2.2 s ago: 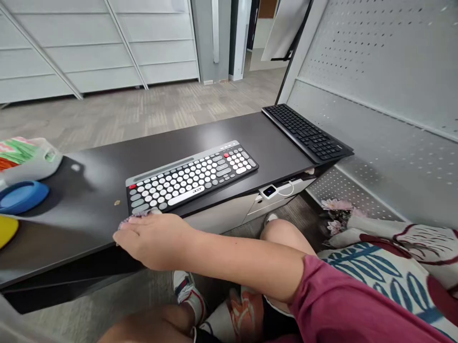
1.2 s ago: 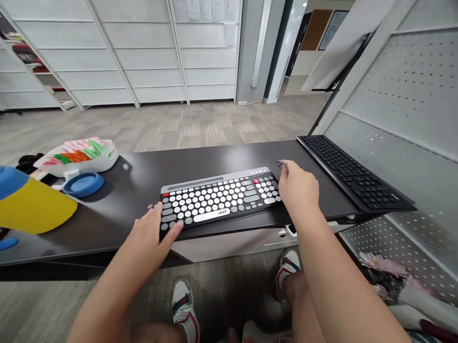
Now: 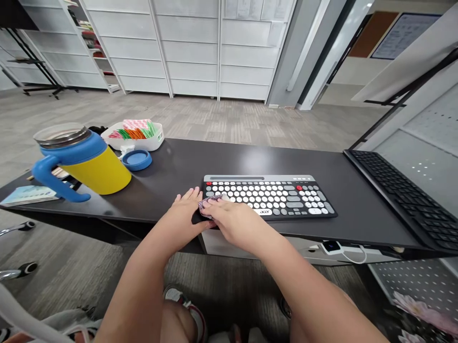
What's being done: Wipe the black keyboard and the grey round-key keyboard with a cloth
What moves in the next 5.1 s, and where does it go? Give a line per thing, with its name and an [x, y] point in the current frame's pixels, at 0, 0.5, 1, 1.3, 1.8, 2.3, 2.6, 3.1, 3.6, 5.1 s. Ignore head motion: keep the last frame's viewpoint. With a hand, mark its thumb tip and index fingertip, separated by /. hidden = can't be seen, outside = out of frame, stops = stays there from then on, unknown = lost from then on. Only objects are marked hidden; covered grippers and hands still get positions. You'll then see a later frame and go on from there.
purple patterned cloth: [210, 202] [290, 200] [313, 191] [284, 204] [332, 183] [307, 188] [309, 186] [294, 192] [271, 213] [251, 210]
left hand: [212, 220]/[205, 193] [217, 220]/[202, 187] [218, 220]/[204, 184] [218, 219]/[204, 184] [219, 219]/[203, 184] [220, 220]/[203, 185] [219, 220]/[203, 185] [221, 220]/[204, 184] [220, 220]/[204, 183] [218, 227]/[206, 183]
right hand: [217, 219]/[202, 211] [301, 189]/[285, 186] [314, 199]/[304, 188] [279, 219]/[265, 202] [351, 176]/[334, 169] [311, 191]/[304, 187] [308, 192]/[300, 186] [296, 203]/[286, 193] [272, 224]/[259, 212] [240, 226]/[233, 212]

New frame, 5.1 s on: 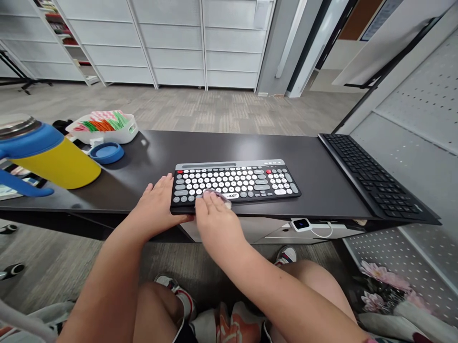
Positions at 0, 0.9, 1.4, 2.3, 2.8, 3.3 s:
purple patterned cloth: [216, 196] [224, 200] [304, 196] [413, 220] [425, 227] hidden
left hand: [189, 214]/[176, 174] [192, 212]/[175, 175] [197, 199]/[173, 170] [235, 191]/[196, 170] [241, 190]/[199, 168] [242, 191]/[202, 169]
right hand: [204, 212]/[200, 199] [225, 218]/[209, 213] [308, 209]/[295, 201] [428, 207]/[412, 216] [438, 200]/[435, 219] unknown

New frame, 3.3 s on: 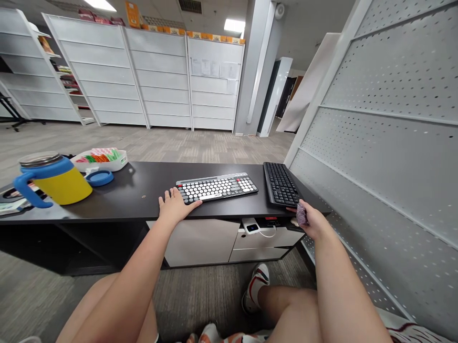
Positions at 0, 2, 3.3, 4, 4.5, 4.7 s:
purple patterned cloth: hidden [209, 208] [263, 211] [256, 211] [247, 211] [227, 219]
grey round-key keyboard: [217, 187] [217, 187] [269, 181] stops
black keyboard: hidden [172, 184] [183, 191] [198, 195] stops
left hand: [201, 200]/[175, 188] [161, 185]/[165, 184] [176, 194]/[178, 194] [219, 208]/[218, 214] [223, 210]/[226, 217] [228, 214]/[230, 215]

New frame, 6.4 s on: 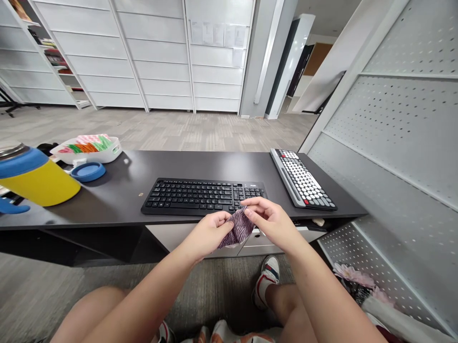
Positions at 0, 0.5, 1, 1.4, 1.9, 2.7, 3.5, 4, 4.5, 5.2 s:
purple patterned cloth: [238, 229] [242, 228] [289, 191] [241, 219] [230, 228] [232, 232] [223, 219] [221, 223] [232, 219] [260, 196]
left hand: [237, 222]/[237, 227] [237, 225]/[237, 232] [161, 184]/[159, 184] [221, 227]/[223, 208] [232, 224]/[233, 227] [226, 223]/[229, 223] [213, 214]/[227, 216] [214, 215]/[228, 209] [230, 214]/[228, 216] [160, 183]/[158, 181]
right hand: [245, 213]/[241, 205] [243, 229]/[242, 225] [280, 192]/[285, 194] [243, 213]/[241, 215] [238, 227]/[236, 231] [236, 237]/[231, 212] [251, 217]/[241, 203] [231, 220]/[231, 214] [242, 206]/[240, 209] [262, 204]/[254, 194]

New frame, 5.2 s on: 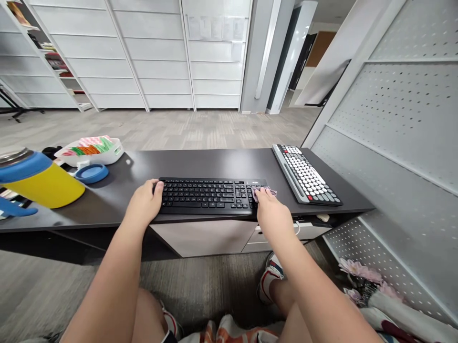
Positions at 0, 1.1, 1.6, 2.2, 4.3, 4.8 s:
purple patterned cloth: [262, 192] [249, 192] [247, 188] [247, 185] [263, 197] [263, 197]
left hand: [161, 183]/[160, 181] [167, 201]/[155, 190] stops
right hand: [264, 201]/[257, 191] [254, 196]/[252, 190] [252, 191]/[249, 186] [252, 187]/[248, 182] unknown

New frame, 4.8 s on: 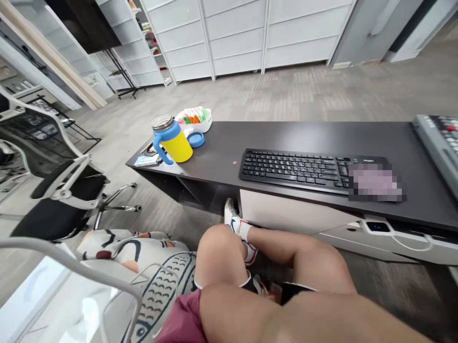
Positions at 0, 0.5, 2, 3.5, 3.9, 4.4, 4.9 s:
purple patterned cloth: [375, 182] [356, 177] [277, 154] [307, 183] [299, 180] [386, 179] [361, 179]

